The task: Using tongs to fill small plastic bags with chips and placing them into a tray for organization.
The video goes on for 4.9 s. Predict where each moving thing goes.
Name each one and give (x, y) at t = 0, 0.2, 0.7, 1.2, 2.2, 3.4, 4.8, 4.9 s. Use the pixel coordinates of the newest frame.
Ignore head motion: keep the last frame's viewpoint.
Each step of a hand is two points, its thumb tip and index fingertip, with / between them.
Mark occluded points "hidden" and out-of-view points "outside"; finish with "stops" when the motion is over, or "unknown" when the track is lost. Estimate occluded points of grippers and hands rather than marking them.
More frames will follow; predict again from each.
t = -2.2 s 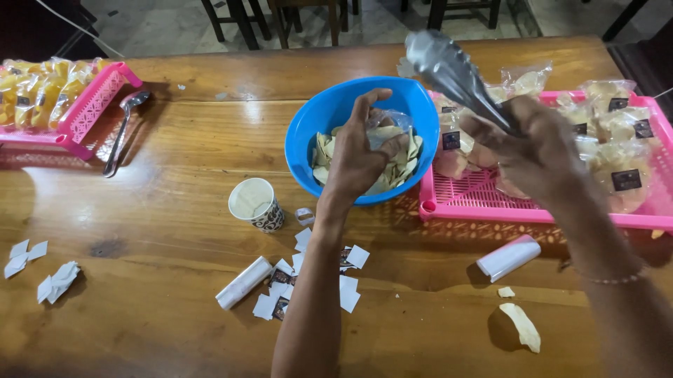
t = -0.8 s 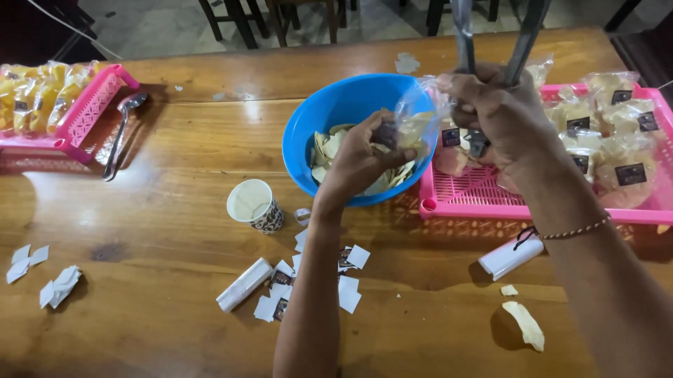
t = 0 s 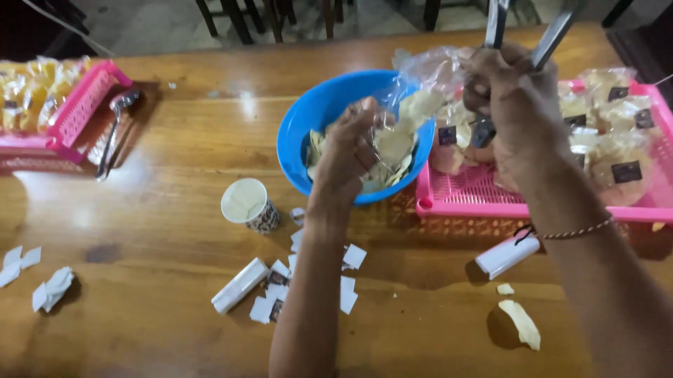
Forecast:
metal tongs: (517, 44) (551, 23) (562, 23) (489, 32) (553, 54) (392, 134) (490, 74) (489, 75)
small clear plastic bag of chips: (412, 110) (438, 95) (421, 105) (415, 117) (403, 110) (331, 85) (357, 101) (357, 100)
left hand: (374, 103)/(380, 108) (383, 101)/(424, 107) (396, 101)/(418, 101) (402, 110)/(420, 104) (376, 100)/(399, 94) (301, 89)/(314, 87) (328, 91)/(349, 85) (328, 92)/(346, 88)
right hand: (473, 59)/(479, 80) (483, 36)/(487, 59) (503, 58)/(514, 90) (479, 88)/(482, 100) (488, 76)/(511, 111) (418, 143)/(419, 139) (510, 100)/(519, 84) (505, 99)/(517, 82)

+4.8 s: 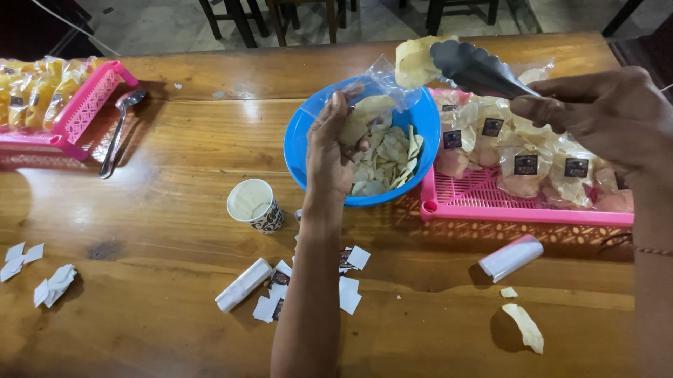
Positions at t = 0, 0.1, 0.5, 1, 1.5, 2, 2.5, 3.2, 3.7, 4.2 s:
metal tongs: (500, 82) (499, 83) (491, 94) (482, 100) (490, 102) (489, 116) (484, 123) (477, 119) (468, 92) (474, 67)
small clear plastic bag of chips: (368, 107) (368, 106) (366, 115) (370, 116) (384, 123) (381, 127) (383, 132) (383, 136) (372, 120) (397, 120)
large round chip: (419, 61) (417, 64) (413, 77) (406, 86) (413, 88) (416, 106) (410, 118) (397, 119) (377, 92) (409, 99)
left hand: (340, 97)/(359, 91) (340, 98)/(357, 94) (345, 99)/(354, 101) (356, 105)/(367, 103) (375, 112)/(383, 104) (371, 105)/(384, 101) (377, 111)/(388, 104) (375, 104)/(395, 100) (346, 98)/(366, 91) (376, 97)/(396, 91)
right hand: (520, 108)/(529, 92) (515, 107)/(526, 91) (517, 122)/(514, 107) (512, 131)/(509, 108) (511, 130)/(514, 113) (513, 140)/(505, 126) (507, 146)/(498, 133) (513, 153)/(503, 149) (453, 132)/(475, 163) (444, 99)/(459, 126)

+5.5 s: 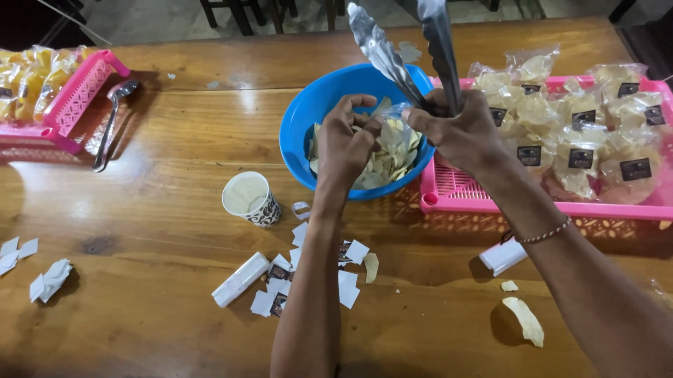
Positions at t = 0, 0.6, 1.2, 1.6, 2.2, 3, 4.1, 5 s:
metal tongs: (423, 68) (427, 60) (410, 88) (426, 67) (422, 71) (403, 93) (424, 67) (417, 64)
small clear plastic bag of chips: (389, 131) (398, 134) (400, 138) (405, 132) (407, 133) (399, 145) (406, 133) (401, 130)
left hand: (374, 112)/(373, 99) (378, 120)/(382, 86) (381, 119)/(378, 85) (384, 141)/(387, 102) (386, 128)/(393, 116) (389, 120)/(397, 90) (381, 125)/(384, 114) (377, 120)/(383, 110)
right hand: (414, 117)/(420, 123) (405, 115)/(419, 111) (406, 125)/(425, 139) (417, 106)/(434, 127) (415, 112)/(428, 124) (400, 133)/(417, 124) (418, 123)/(417, 118) (410, 118)/(423, 129)

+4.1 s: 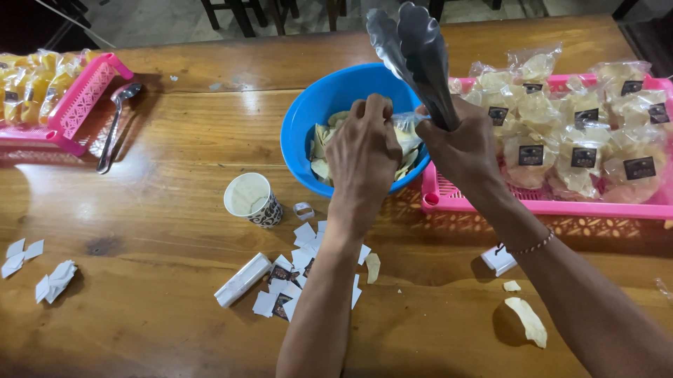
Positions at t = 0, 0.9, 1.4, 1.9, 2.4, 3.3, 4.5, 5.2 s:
metal tongs: (423, 68) (416, 65) (447, 39) (481, 45) (525, 51) (505, 41) (374, 146) (377, 141)
small clear plastic bag of chips: (406, 134) (401, 132) (406, 114) (418, 111) (400, 97) (391, 93) (316, 71) (316, 72)
left hand: (380, 127)/(383, 116) (377, 122)/(383, 111) (419, 144)/(381, 68) (441, 152)/(410, 79) (407, 125)/(381, 101) (402, 116)/(365, 98) (353, 87)/(320, 72) (352, 88)/(317, 73)
right hand: (417, 125)/(416, 119) (409, 119)/(422, 130) (422, 83)/(414, 74) (436, 81)/(412, 67) (464, 88)/(465, 102) (473, 88)/(468, 109) (368, 165)/(399, 156) (384, 149)/(404, 156)

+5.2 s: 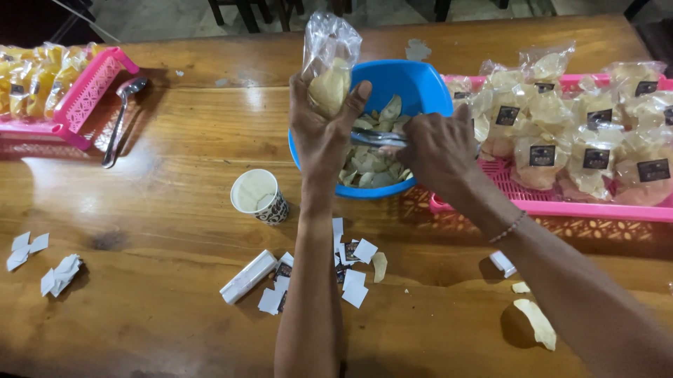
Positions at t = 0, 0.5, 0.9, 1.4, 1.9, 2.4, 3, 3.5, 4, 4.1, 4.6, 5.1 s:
metal tongs: (387, 140) (484, 111) (502, 142) (483, 158) (474, 153) (474, 158) (469, 147) (470, 145) (459, 127) (465, 119) (444, 57) (443, 46)
small clear plastic bag of chips: (329, 68) (354, 95) (374, 126) (390, 143) (401, 144) (404, 154) (400, 148) (400, 151) (391, 133) (383, 126) (394, 111) (404, 124)
pale oval chip: hidden (411, 93) (433, 131) (413, 155) (405, 146) hidden hidden hidden hidden hidden hidden hidden
left hand: (366, 86)/(330, 70) (367, 116)/(344, 92) (348, 148)/(363, 111) (361, 154)/(381, 118) (372, 162)/(390, 119) (416, 174)/(411, 134) (377, 167)/(401, 128) (381, 175)/(405, 120) (408, 157)/(396, 122) (396, 149)/(388, 127) (406, 137)/(392, 96) (407, 120)/(386, 91)
right hand: (394, 148)/(414, 156) (494, 129)/(514, 116) (545, 155)/(538, 149) (521, 167)/(510, 161) (509, 167)/(497, 161) (504, 163)/(495, 162) (505, 154)/(498, 149) (502, 157)/(507, 135) (493, 153)/(492, 114) (486, 145)/(502, 112) (423, 115)/(439, 137) (426, 108)/(431, 116)

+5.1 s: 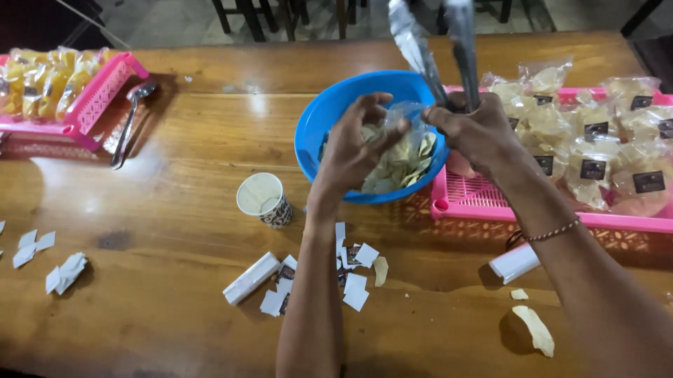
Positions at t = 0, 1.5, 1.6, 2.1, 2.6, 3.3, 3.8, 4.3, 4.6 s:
metal tongs: (444, 58) (408, 80) (405, 84) (450, 65) (466, 61) (442, 90) (430, 89) (501, 48) (459, 93)
small clear plastic bag of chips: (405, 131) (398, 144) (398, 144) (428, 145) (428, 134) (408, 133) (411, 139) (391, 109) (321, 78)
left hand: (408, 126)/(388, 99) (375, 136)/(377, 135) (375, 136)/(378, 137) (411, 170)/(391, 99) (447, 172)/(438, 120) (419, 150)/(416, 103) (428, 159)/(414, 132) (406, 143)/(392, 118) (361, 108)/(346, 97)
right hand: (426, 116)/(431, 124) (414, 139)/(419, 132) (414, 141)/(419, 136) (438, 121)/(436, 118) (429, 112)/(419, 96) (439, 137)/(445, 141) (435, 132)/(450, 146) (479, 110)/(475, 122) (469, 126)/(489, 117)

